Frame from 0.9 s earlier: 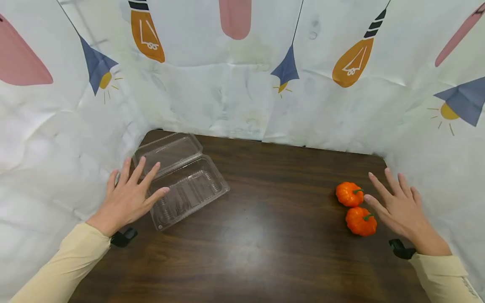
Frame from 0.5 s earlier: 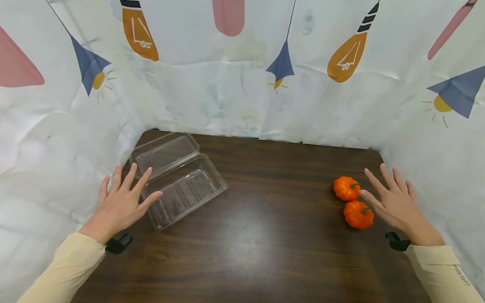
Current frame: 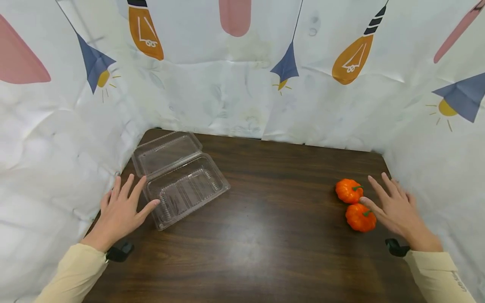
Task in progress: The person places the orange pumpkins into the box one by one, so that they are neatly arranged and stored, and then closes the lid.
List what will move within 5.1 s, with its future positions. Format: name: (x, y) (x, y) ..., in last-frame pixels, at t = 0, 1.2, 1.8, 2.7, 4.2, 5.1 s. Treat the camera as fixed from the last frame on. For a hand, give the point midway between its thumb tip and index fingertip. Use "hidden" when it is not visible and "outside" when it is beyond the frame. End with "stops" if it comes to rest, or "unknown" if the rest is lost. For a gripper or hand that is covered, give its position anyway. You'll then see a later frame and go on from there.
clear plastic clamshell box: (180, 178) (180, 178) (181, 178) (189, 181) (217, 190) (236, 193)
small orange pumpkin: (361, 217) (361, 217) (359, 217) (355, 213) (331, 193) (307, 187)
left hand: (141, 190) (136, 200) (137, 201) (146, 204) (171, 207) (190, 204)
right hand: (361, 188) (355, 212) (359, 218) (357, 215) (329, 196) (305, 190)

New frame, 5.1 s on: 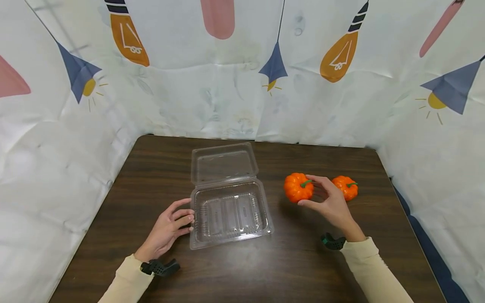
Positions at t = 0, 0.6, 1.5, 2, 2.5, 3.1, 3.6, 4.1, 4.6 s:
clear plastic clamshell box: (229, 196) (240, 194) (251, 192) (255, 191) (258, 189) stops
small orange pumpkin: (299, 188) (278, 188) (260, 199) (254, 205) (249, 207) (247, 208) stops
left hand: (182, 210) (194, 206) (208, 200) (212, 197) (214, 198) stops
right hand: (298, 190) (276, 192) (256, 202) (248, 208) (242, 210) (240, 210) (238, 208) (236, 207) (241, 205)

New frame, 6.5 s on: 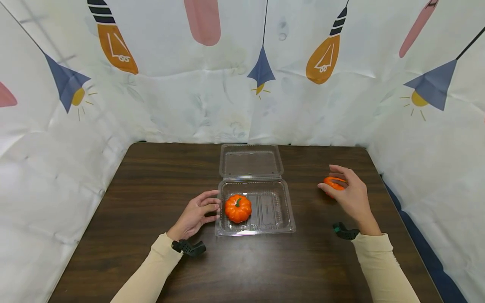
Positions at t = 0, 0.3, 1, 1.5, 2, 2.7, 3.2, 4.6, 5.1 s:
small orange pumpkin: (335, 184) (335, 184) (335, 184) (335, 184) (335, 184) (334, 187) (333, 188) (328, 188) (321, 184)
right hand: (319, 177) (327, 177) (340, 180) (341, 185) (337, 189) (336, 190) (335, 192) (331, 192) (324, 190)

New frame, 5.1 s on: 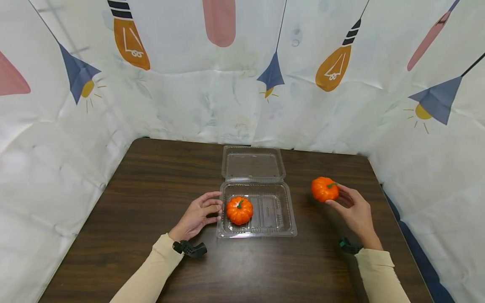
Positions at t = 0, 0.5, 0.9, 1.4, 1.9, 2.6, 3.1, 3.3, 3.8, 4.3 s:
small orange pumpkin: (325, 189) (314, 189) (303, 190) (291, 191) (280, 195) (273, 198) (269, 201) (267, 202) (267, 204) (267, 206)
right hand: (327, 195) (316, 195) (306, 196) (295, 198) (282, 201) (274, 204) (269, 206) (267, 206) stops

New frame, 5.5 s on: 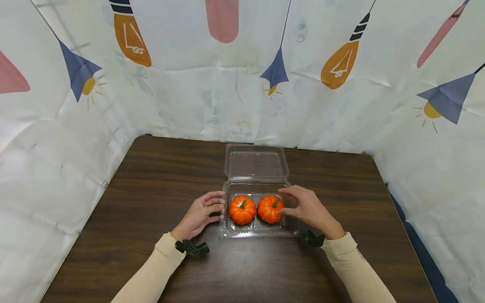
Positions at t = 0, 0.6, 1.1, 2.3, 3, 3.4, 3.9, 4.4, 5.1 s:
right hand: (272, 204) (285, 184) (289, 175) (287, 165) (283, 167) (282, 168) (284, 164) (285, 160) (287, 156)

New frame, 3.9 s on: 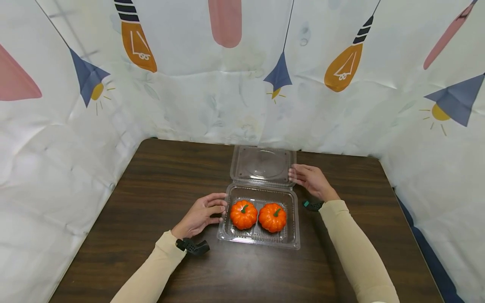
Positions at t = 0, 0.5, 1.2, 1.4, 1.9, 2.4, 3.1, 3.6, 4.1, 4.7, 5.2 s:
right hand: (287, 167) (289, 163) (290, 158) (291, 158) (293, 157) (296, 157) (298, 165) (292, 175) (289, 185) (288, 195) (288, 200)

